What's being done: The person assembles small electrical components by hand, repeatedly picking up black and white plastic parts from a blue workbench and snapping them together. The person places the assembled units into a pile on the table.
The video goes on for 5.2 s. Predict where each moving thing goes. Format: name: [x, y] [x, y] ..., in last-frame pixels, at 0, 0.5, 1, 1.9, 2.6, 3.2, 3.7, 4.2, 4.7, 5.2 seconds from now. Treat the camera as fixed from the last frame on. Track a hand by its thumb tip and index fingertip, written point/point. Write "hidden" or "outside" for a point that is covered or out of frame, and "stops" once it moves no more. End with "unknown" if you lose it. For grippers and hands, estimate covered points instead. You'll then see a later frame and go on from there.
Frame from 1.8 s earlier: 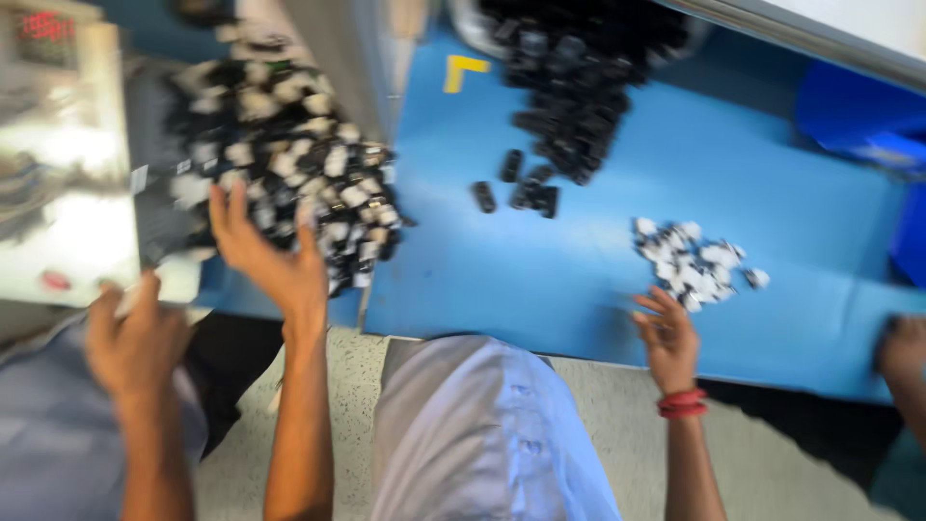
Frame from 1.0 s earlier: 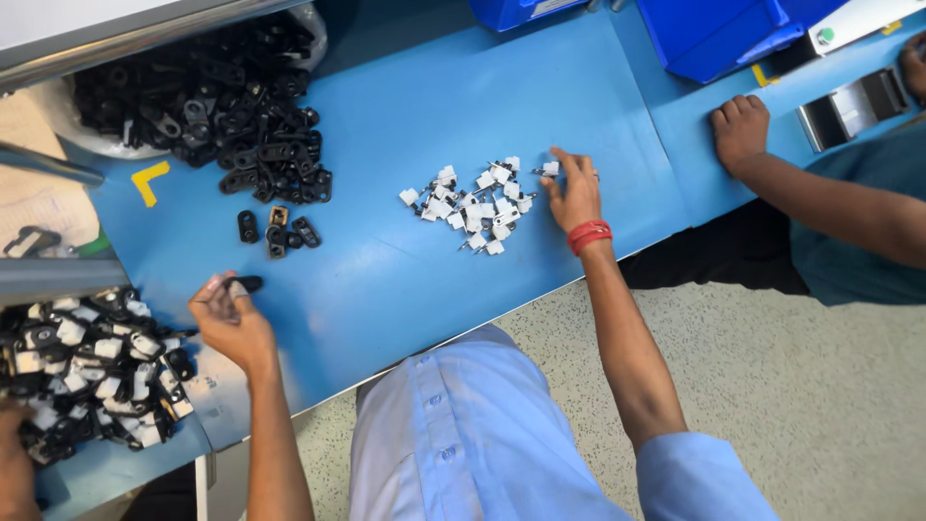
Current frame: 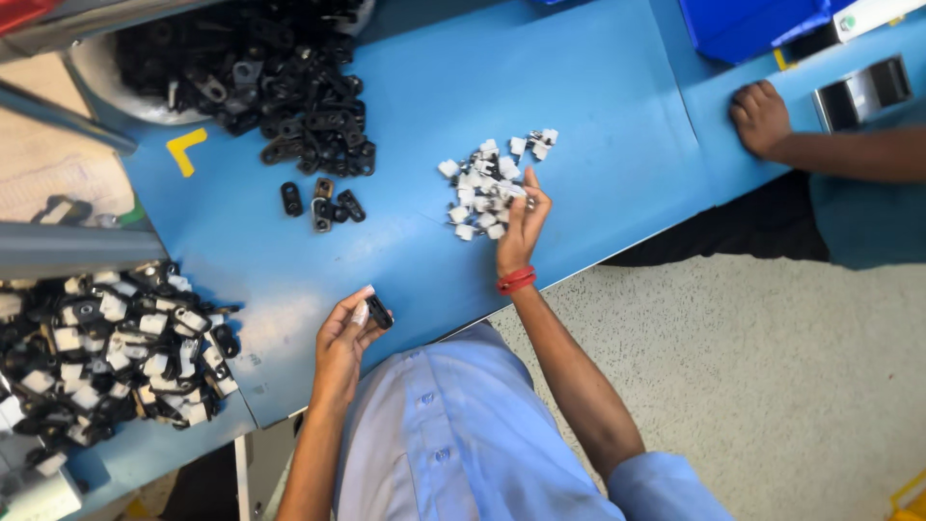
black oval plastic housing: [379, 311] [379, 314] [422, 322] [424, 357] [415, 357] [427, 332] [396, 343] [390, 333] [389, 319] [373, 321]
white plastic switch insert: [517, 192] [509, 196] [395, 311] [408, 350] [425, 363] [457, 332] [384, 365] [397, 359] [399, 343] [377, 347]
left hand: [361, 311]/[372, 295] [369, 318]/[372, 297] [405, 323]/[407, 297] [417, 358]/[400, 338] [412, 360]/[416, 347] [406, 335]/[418, 325] [398, 317]/[407, 329] [390, 326]/[395, 319] [393, 328]/[392, 300] [387, 326]/[376, 296]
right hand: [523, 205]/[525, 195] [518, 195]/[512, 189] [428, 309]/[426, 295] [438, 336]/[418, 323] [429, 370]/[444, 340] [440, 335]/[453, 311] [427, 390]/[420, 346] [415, 358]/[411, 332] [412, 346]/[414, 318] [396, 349]/[406, 312]

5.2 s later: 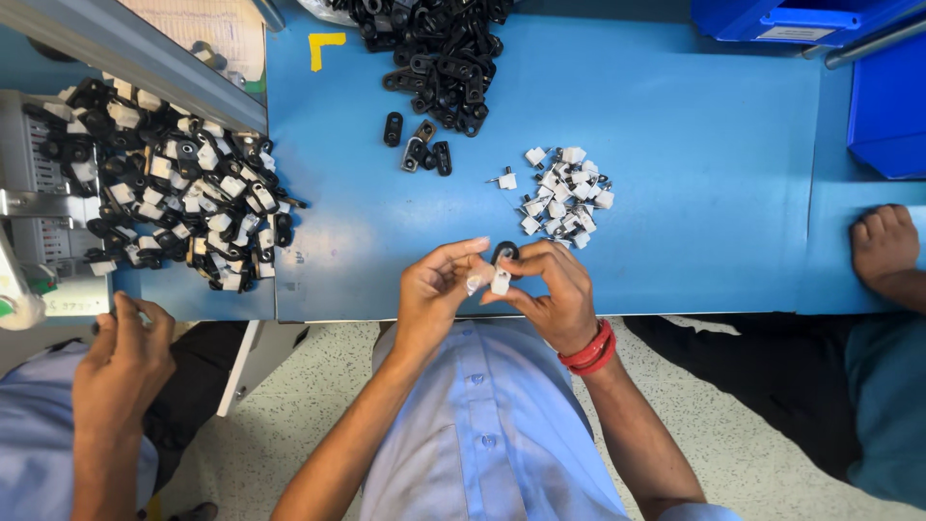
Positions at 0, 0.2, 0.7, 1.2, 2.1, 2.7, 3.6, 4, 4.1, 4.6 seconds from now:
black oval plastic housing: [503, 258] [493, 252] [459, 251] [470, 233] stops
white plastic switch insert: [501, 282] [488, 272] [452, 259] [478, 243] stops
black oval plastic housing: [443, 158] [443, 158] [443, 158] [446, 189] [451, 247] [465, 255] [495, 272] [529, 264] [520, 267] [515, 258]
white plastic switch insert: hidden hidden hidden [519, 244] [509, 257] [504, 269] [495, 286] [544, 269] [531, 273] [527, 264]
left hand: [481, 272]/[482, 241] [468, 260]/[472, 237] [438, 273]/[443, 245] [475, 175]/[473, 165] [440, 261]/[445, 233] [425, 296]/[429, 287] [469, 279]/[484, 275] [496, 266]/[508, 262] [499, 277]/[504, 266] [483, 261]/[488, 259]
right hand: [487, 296]/[514, 266] [488, 280]/[502, 254] [463, 272]/[454, 240] [515, 251]/[531, 235] [506, 264]/[510, 241] [510, 327]/[501, 321] [521, 299]/[536, 283] [535, 273]/[571, 257] [515, 278]/[552, 255] [515, 270]/[545, 231]

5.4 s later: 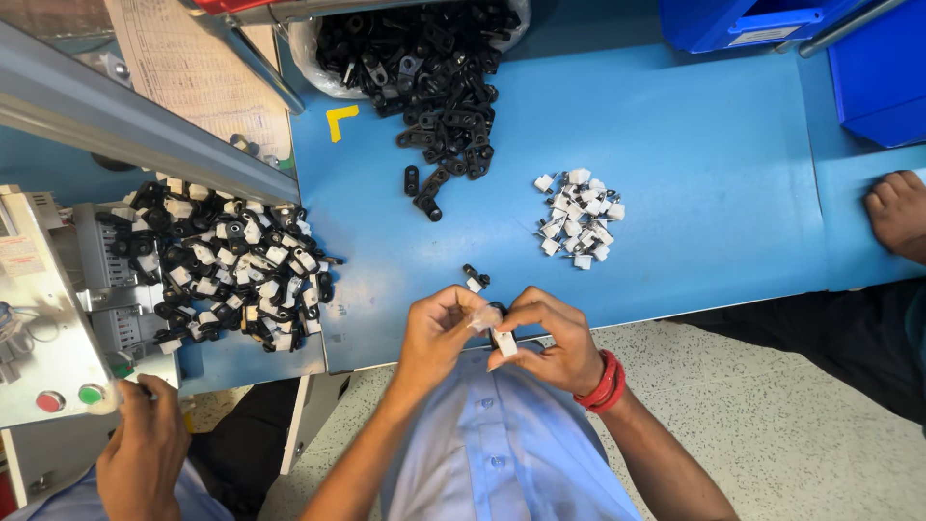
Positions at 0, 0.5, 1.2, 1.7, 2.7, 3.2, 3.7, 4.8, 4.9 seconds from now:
black oval plastic housing: [496, 314] [499, 311] [489, 293] [429, 286] hidden hidden [421, 278] stops
white plastic switch insert: [505, 342] [509, 339] [507, 304] [439, 284] hidden hidden [429, 275] stops
black oval plastic housing: [428, 208] [428, 208] [428, 208] [428, 208] [454, 263] [484, 293] [464, 307] [490, 283] [491, 281]
white plastic switch insert: hidden hidden hidden hidden [489, 249] [481, 283] hidden [498, 287] [499, 285]
left hand: [488, 312]/[489, 311] [476, 316]/[488, 305] [471, 319]/[473, 285] [434, 309]/[428, 282] [451, 264]/[449, 246] [463, 283]/[472, 271] [471, 289]/[473, 301] [467, 299]/[475, 287] [467, 299]/[478, 284]
right hand: [491, 362]/[505, 325] [492, 361]/[512, 321] [498, 318]/[502, 288] [545, 248]/[548, 229] [500, 252]/[484, 234] [495, 281]/[476, 264] [505, 297]/[469, 287] [491, 297]/[509, 277] [494, 297]/[511, 275]

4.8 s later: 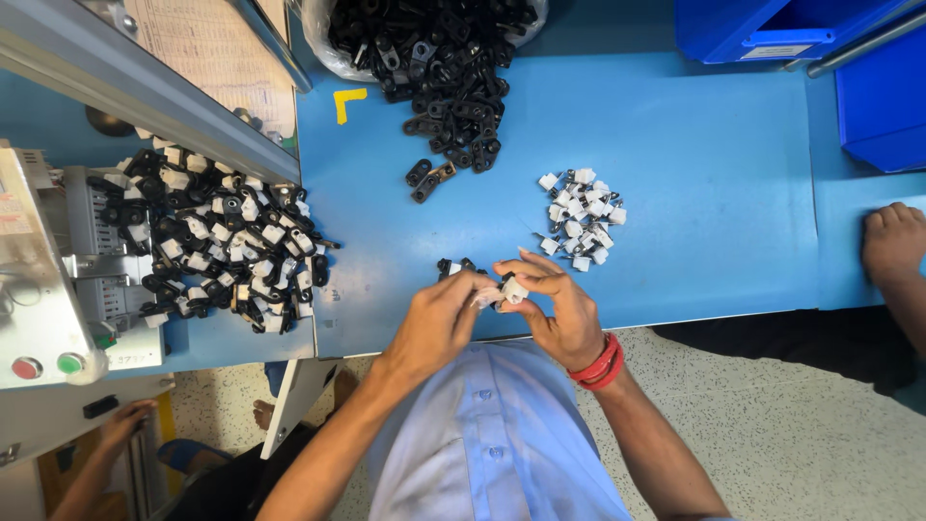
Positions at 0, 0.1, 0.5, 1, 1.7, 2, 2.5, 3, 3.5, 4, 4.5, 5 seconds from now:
black oval plastic housing: [505, 287] [508, 285] [500, 291] [501, 312] [491, 298] [487, 297] [460, 259] stops
white plastic switch insert: [514, 291] [517, 291] [523, 295] [496, 322] [496, 322] [493, 318] [471, 264] [461, 271] stops
black oval plastic housing: [424, 190] [424, 190] [424, 190] [424, 190] [424, 190] [424, 190] [424, 190] [397, 227] [445, 303] [451, 346] [485, 304] [494, 311]
white plastic switch insert: hidden hidden hidden hidden hidden hidden hidden [528, 185] [484, 285] [488, 333] [502, 303] [518, 318]
left hand: [475, 297]/[484, 286] [476, 297]/[488, 284] [477, 287]/[489, 290] [477, 290]/[481, 292] [486, 311]/[493, 283] [481, 301]/[487, 275] [430, 257]/[424, 231] [415, 233]/[399, 217] [451, 295]/[459, 268] [457, 309]/[472, 326] [480, 317]/[472, 298] [471, 321]/[482, 309]
right hand: [503, 299]/[524, 281] [506, 300]/[527, 279] [506, 295]/[526, 282] [487, 344]/[493, 308] [483, 341]/[508, 298] [485, 335]/[514, 292] [483, 258]/[488, 232] [530, 186]/[527, 171] [473, 299]/[481, 274] [496, 332]/[482, 322] [497, 316]/[501, 280] [499, 339]/[530, 306]

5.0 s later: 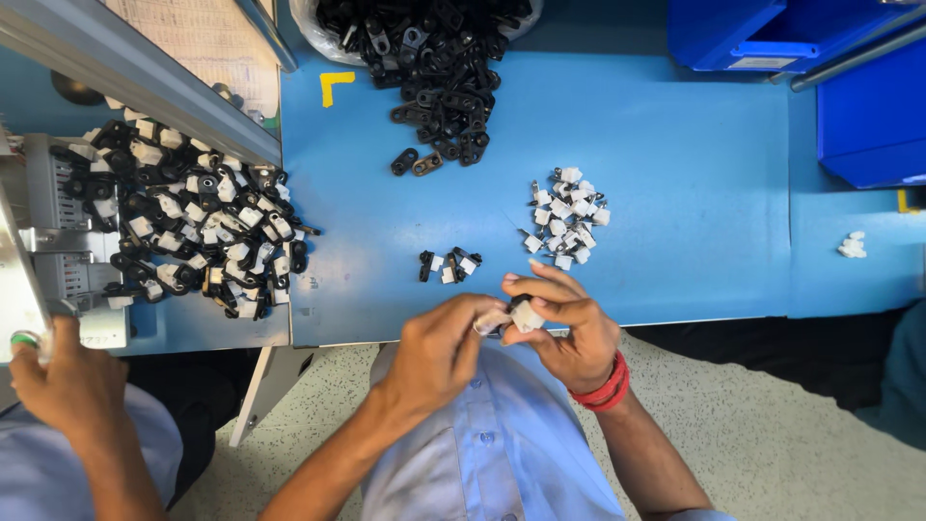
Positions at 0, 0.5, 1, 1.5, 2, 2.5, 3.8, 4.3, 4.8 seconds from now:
black oval plastic housing: [518, 307] [510, 302] [498, 317] [500, 312] [511, 286] [469, 286] hidden hidden hidden
white plastic switch insert: [527, 317] [536, 308] [506, 343] [510, 333] [519, 305] [483, 294] hidden hidden hidden
left hand: [479, 319]/[490, 307] [476, 301]/[493, 304] [478, 292]/[486, 302] [470, 312]/[489, 293] [477, 296]/[489, 271] [456, 288]/[472, 277] [219, 231]/[153, 220] [426, 189]/[432, 156] [425, 176]/[400, 150]
right hand: [508, 337]/[541, 306] [511, 311]/[542, 292] [482, 368]/[504, 325] [488, 364]/[512, 316] [489, 334]/[526, 289] [492, 335]/[541, 246] [512, 311]/[516, 277] [558, 281]/[574, 247] [609, 148]/[610, 121]

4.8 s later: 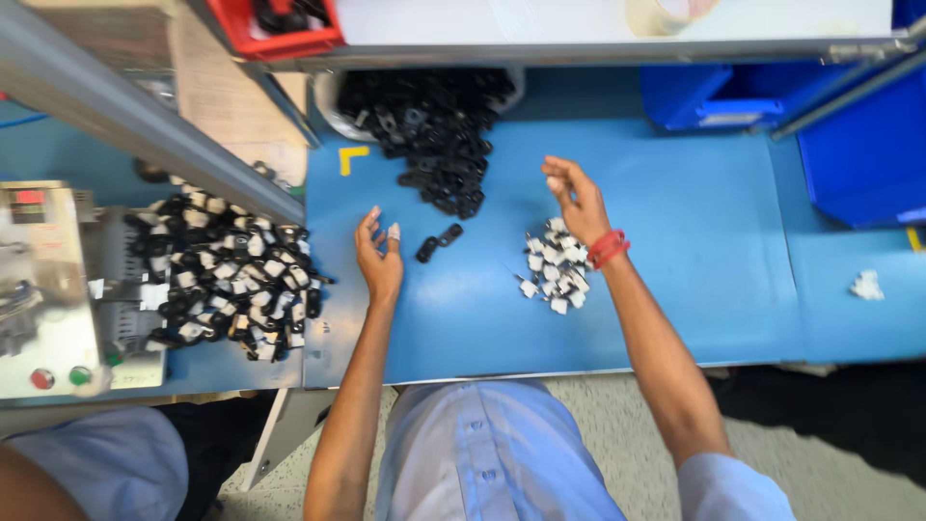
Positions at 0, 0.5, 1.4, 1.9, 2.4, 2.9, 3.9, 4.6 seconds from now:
heap of black plastic housings: [446, 159] [433, 178] [403, 203] [407, 208] [419, 218] [437, 203] stops
black oval plastic housing: hidden hidden hidden hidden hidden [445, 268] [454, 287] [480, 290]
white plastic switch insert: hidden hidden hidden hidden hidden hidden [535, 215] [485, 275]
left hand: [397, 223]/[374, 203] [379, 159]/[354, 149] [339, 186]/[317, 175] [382, 188]/[376, 171] [414, 216]/[393, 187] [438, 279]/[428, 258] [434, 287]/[446, 271] [468, 298]/[462, 280]
right hand: [549, 180]/[547, 159] [476, 123]/[483, 108] [461, 166]/[463, 143] [416, 160]/[414, 144] [436, 193]/[433, 169] [581, 196]/[587, 182] [543, 215]/[534, 207] [494, 280]/[490, 264]

